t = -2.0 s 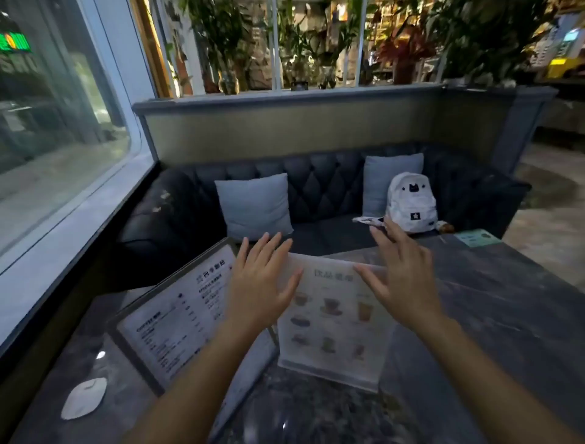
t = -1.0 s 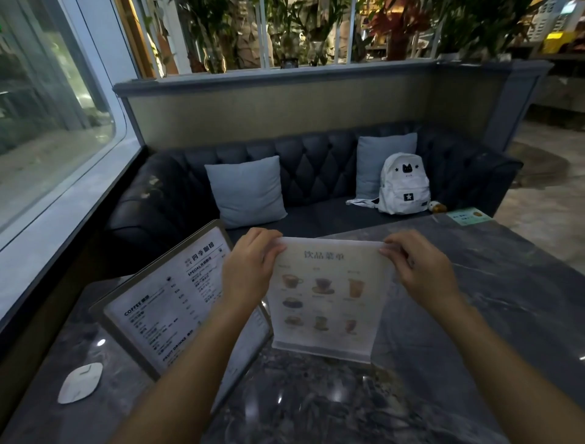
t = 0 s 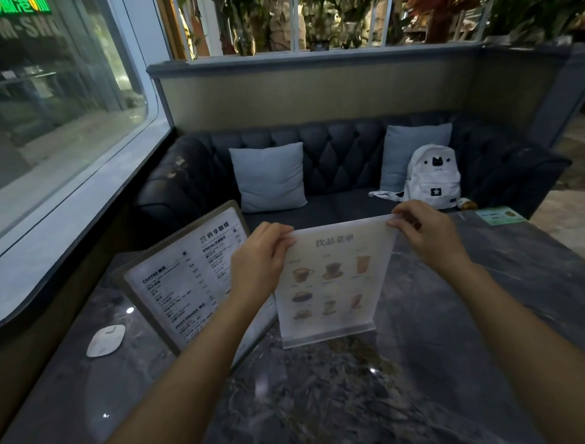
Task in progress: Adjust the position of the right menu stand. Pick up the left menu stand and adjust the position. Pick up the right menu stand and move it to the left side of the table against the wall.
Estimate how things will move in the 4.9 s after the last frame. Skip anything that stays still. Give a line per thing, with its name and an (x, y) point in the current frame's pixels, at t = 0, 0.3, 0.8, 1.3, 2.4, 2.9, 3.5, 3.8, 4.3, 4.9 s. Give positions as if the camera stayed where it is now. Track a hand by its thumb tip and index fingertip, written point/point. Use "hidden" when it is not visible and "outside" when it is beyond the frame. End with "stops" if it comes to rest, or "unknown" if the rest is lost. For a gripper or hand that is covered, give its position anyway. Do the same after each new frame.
gray-framed coffee text menu stand: (201, 288) (201, 288) (201, 288) (193, 300) (182, 287) (184, 287) (199, 291) stops
left hand: (289, 234)/(290, 228) (294, 229)/(288, 223) (191, 221)/(185, 216) (131, 246)/(129, 245) (131, 242)/(135, 239) (130, 241)/(134, 238) (247, 214)/(248, 206) (287, 236)/(283, 222) (287, 291)/(288, 292) (282, 302)/(287, 306)
right hand: (390, 219)/(393, 213) (380, 207)/(385, 190) (275, 196)/(276, 180) (211, 215)/(206, 206) (213, 224)/(218, 223) (215, 223)/(220, 223) (298, 184)/(303, 186) (374, 198)/(377, 200) (374, 260)/(382, 253) (379, 271)/(379, 270)

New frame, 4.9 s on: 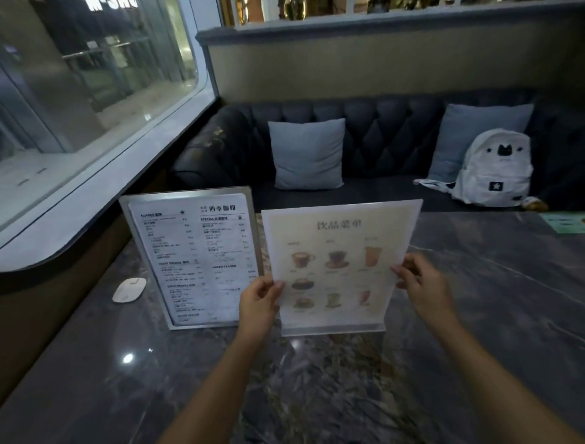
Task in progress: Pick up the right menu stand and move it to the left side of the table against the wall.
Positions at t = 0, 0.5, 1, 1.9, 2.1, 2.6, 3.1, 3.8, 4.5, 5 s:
clear acrylic menu stand with drink pictures: (336, 270) (293, 265) (99, 314) outside outside outside outside outside outside outside
left hand: (281, 282)/(285, 287) (221, 286)/(225, 295) outside/(9, 379) outside outside outside outside outside outside outside
right hand: (392, 266)/(392, 266) (364, 263)/(362, 261) (179, 282)/(181, 281) (36, 346)/(41, 346) (32, 353)/(25, 351) (92, 379)/(95, 374) (82, 379)/(91, 375) (27, 377)/(39, 378) (21, 377)/(34, 371) (58, 368)/(63, 361)

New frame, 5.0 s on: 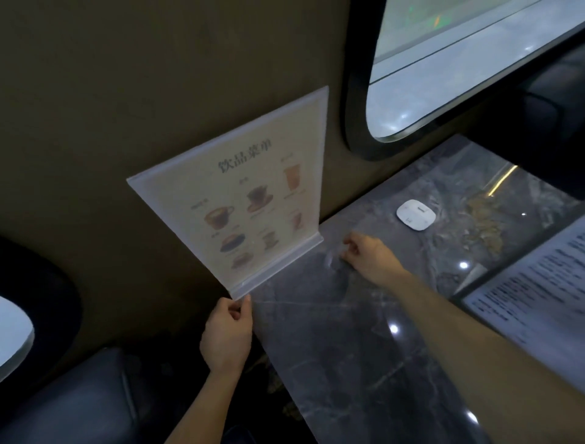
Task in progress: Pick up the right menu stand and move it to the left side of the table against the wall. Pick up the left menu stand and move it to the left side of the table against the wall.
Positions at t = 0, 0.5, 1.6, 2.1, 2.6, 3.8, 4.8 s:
gray-framed coffee text menu stand: (539, 298) (539, 298) outside outside (457, 168) (379, 148) (360, 146)
left hand: (245, 293)/(242, 307) (395, 296)/(378, 285) (499, 283)/(509, 278) (476, 277)/(493, 275) (387, 220)/(394, 212) (362, 215)/(367, 208) (356, 237)/(349, 225)
right hand: (344, 249)/(345, 243) (458, 305)/(462, 291) outside outside (528, 199)/(516, 183) (433, 156)/(435, 157) (424, 185)/(421, 180)

